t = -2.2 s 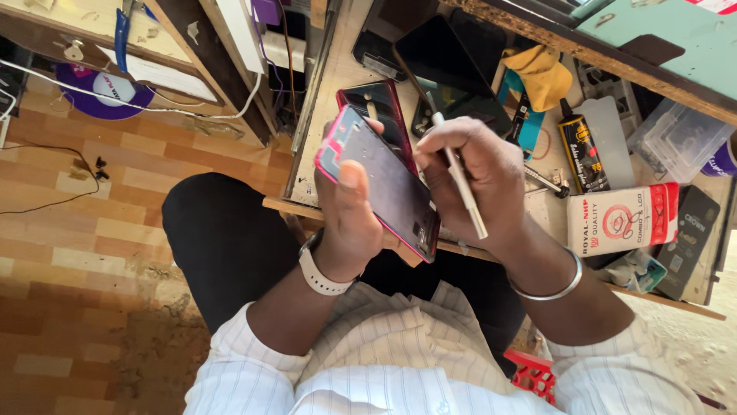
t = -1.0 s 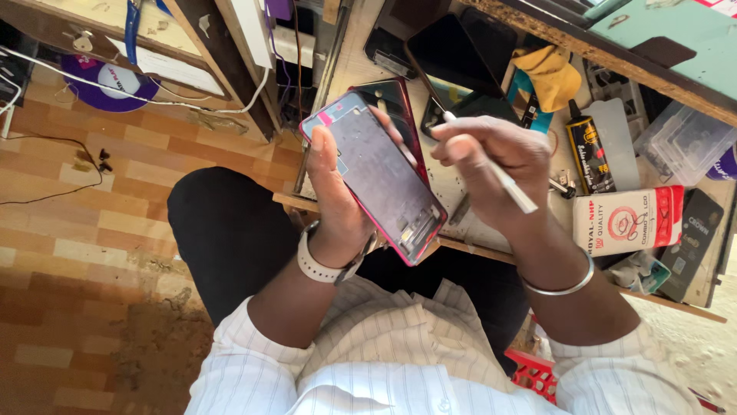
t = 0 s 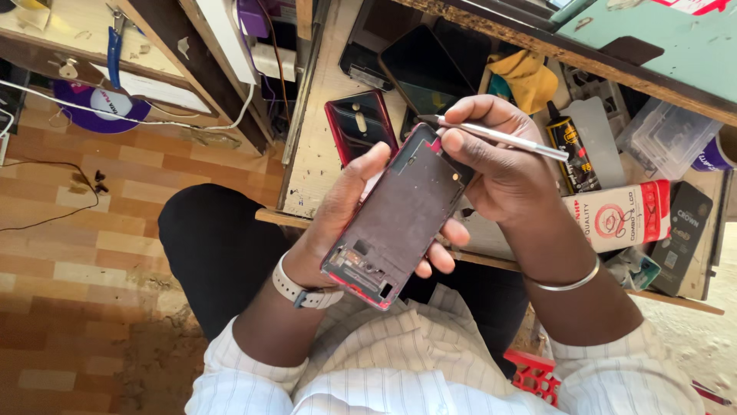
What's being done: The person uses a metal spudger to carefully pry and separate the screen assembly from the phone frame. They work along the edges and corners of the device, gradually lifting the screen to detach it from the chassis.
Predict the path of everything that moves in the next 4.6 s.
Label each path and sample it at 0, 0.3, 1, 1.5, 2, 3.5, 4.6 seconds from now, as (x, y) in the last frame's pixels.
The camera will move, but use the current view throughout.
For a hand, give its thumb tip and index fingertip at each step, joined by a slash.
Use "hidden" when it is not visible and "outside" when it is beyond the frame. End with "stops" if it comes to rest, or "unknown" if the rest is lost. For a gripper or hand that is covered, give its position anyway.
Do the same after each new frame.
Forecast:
red-edged phone frame: (398, 217) (387, 214) (389, 218) (393, 225) (393, 219) (395, 218) (400, 232)
metal spudger knife: (497, 137) (491, 159) (488, 164) (474, 171) (487, 166) (478, 166) (484, 144)
left hand: (373, 142)/(452, 177) (368, 141)/(438, 179) (364, 147)/(437, 171) (377, 151)/(439, 175) (369, 147)/(439, 170) (374, 145)/(438, 171) (398, 162)/(441, 203)
right hand: (455, 134)/(455, 116) (458, 139)/(467, 120) (441, 151)/(452, 140) (429, 153)/(442, 148) (439, 152)/(450, 141) (428, 149)/(439, 144) (434, 147)/(436, 124)

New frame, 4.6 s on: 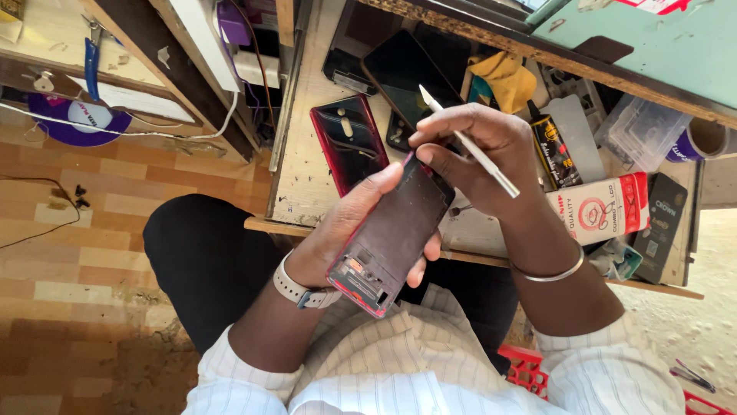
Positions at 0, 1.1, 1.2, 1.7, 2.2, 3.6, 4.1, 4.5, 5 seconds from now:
red-edged phone frame: (391, 234) (409, 165) (393, 180) (337, 202) (352, 206) (351, 204) (342, 202) (343, 192) (342, 194)
metal spudger knife: (470, 144) (491, 125) (490, 126) (484, 153) (476, 157) (472, 154) (474, 148) (483, 144) (486, 143)
left hand: (387, 164)/(431, 203) (409, 215)/(397, 138) (428, 256)/(365, 116) (400, 212)/(346, 149) (420, 210)/(352, 148) (414, 212)/(355, 147) (399, 217)/(355, 149) (395, 206)/(352, 144) (389, 214)/(354, 148)
right hand: (421, 149)/(422, 126) (460, 124)/(458, 105) (457, 129)/(456, 110) (444, 134)/(441, 114) (434, 148)/(438, 131) (425, 148)/(430, 133) (431, 154)/(433, 139) (440, 140)/(442, 125) (443, 146)/(446, 131)

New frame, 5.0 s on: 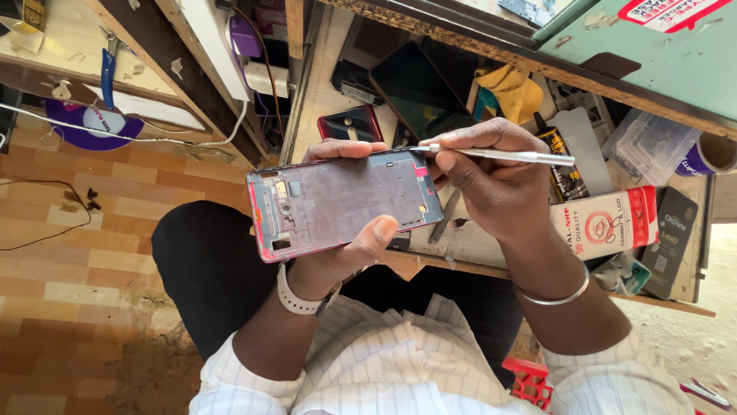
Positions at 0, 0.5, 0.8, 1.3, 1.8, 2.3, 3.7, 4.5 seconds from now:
red-edged phone frame: (346, 204) (338, 190) (341, 193) (343, 197) (345, 197) (346, 202) (352, 199) (350, 205)
metal spudger knife: (491, 154) (506, 144) (490, 167) (487, 166) (488, 166) (484, 167) (478, 179) (486, 178)
left hand: (392, 224)/(359, 158) (373, 209)/(356, 151) (382, 208)/(353, 151) (392, 215)/(357, 154) (397, 213)/(359, 153) (399, 215)/(362, 155) (397, 222)/(372, 161) (399, 222)/(366, 159)
right hand: (448, 157)/(450, 142) (467, 148)/(461, 133) (440, 158)/(441, 141) (438, 156)/(440, 138) (439, 156)/(442, 141) (432, 156)/(434, 140) (423, 175)/(428, 160) (433, 169)/(438, 158)

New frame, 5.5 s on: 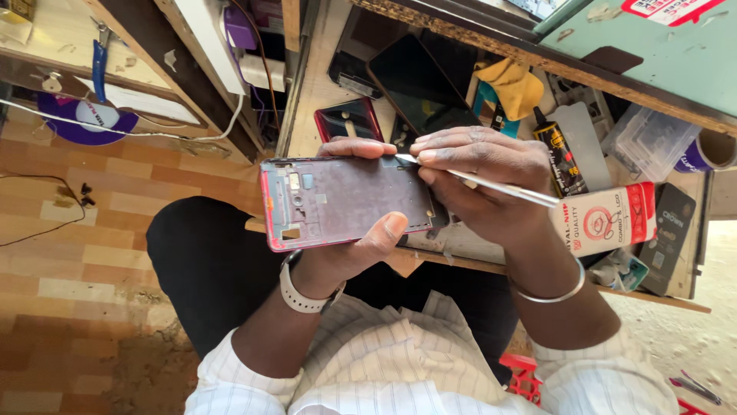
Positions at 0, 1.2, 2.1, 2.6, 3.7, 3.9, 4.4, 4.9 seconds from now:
red-edged phone frame: (351, 202) (347, 193) (341, 184) (349, 192) (366, 193) stops
metal spudger knife: (478, 180) (495, 159) (508, 143) (482, 151) (484, 169) (497, 158) (467, 196) (499, 176)
left hand: (403, 222)/(374, 158) (393, 213)/(362, 151) (375, 201)/(357, 142) (385, 215)/(373, 152) (409, 223)/(388, 155) (409, 223)/(388, 155) (408, 223)/(389, 161) (408, 218)/(387, 154)
right hand: (422, 173)/(429, 159) (437, 159)/(449, 144) (461, 152)/(466, 135) (435, 160)/(438, 143) (434, 163)/(443, 146) (443, 158)/(453, 133) (424, 168)/(432, 167) (450, 155)/(464, 145)

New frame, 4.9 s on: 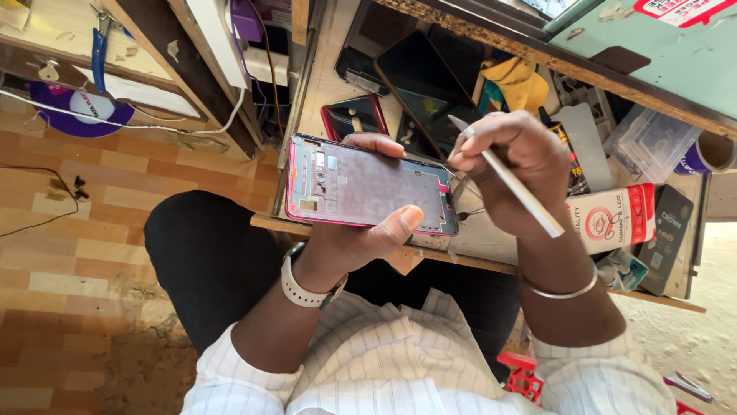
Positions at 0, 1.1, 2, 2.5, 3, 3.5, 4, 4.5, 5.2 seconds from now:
red-edged phone frame: (370, 186) (359, 184) (363, 187) (359, 185) (350, 179) (355, 181) (342, 173) (351, 171) (352, 166)
metal spudger knife: (504, 174) (581, 130) (497, 156) (476, 180) (490, 182) (499, 164) (465, 166) (466, 159) (511, 127)
left hand: (413, 215)/(393, 150) (401, 212)/(381, 153) (405, 218)/(382, 150) (402, 216)/(381, 154) (382, 196)/(362, 138) (393, 201)/(369, 145) (355, 189)/(385, 132) (372, 193)/(397, 125) (362, 172)/(387, 128)
right hand: (455, 153)/(470, 143) (543, 138)/(537, 121) (441, 160)/(452, 132) (446, 154)/(450, 148) (445, 168)/(457, 146) (448, 161)/(461, 140) (440, 161)/(448, 148) (448, 160)/(459, 147) (517, 122)/(498, 117)

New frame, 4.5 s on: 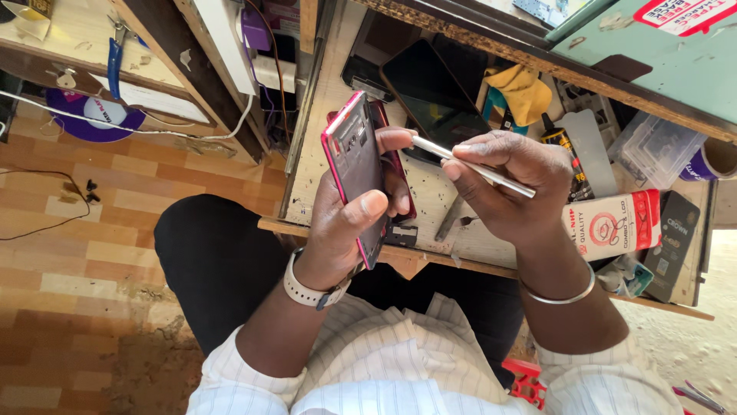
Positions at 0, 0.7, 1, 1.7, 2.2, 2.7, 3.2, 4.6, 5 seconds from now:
red-edged phone frame: (357, 176) (357, 172) (320, 175) (310, 178) (315, 180) (319, 181) (321, 180) (325, 184) (328, 184)
metal spudger knife: (470, 165) (514, 133) (496, 176) (448, 205) (448, 202) (454, 205) (454, 203) (433, 199) (434, 198)
left hand: (377, 198)/(402, 132) (367, 177)/(393, 135) (285, 172)/(346, 138) (253, 180)/(321, 139) (262, 180)/(332, 143) (269, 183)/(339, 144) (272, 182)/(336, 140) (280, 191)/(342, 143) (282, 190)/(342, 140)
right hand: (452, 166)/(463, 153) (521, 129)/(501, 124) (465, 161)/(479, 146) (410, 199)/(419, 187) (408, 193)/(424, 188) (413, 194)/(430, 191) (409, 192)/(426, 189) (399, 193)/(414, 188) (399, 191)/(412, 186)

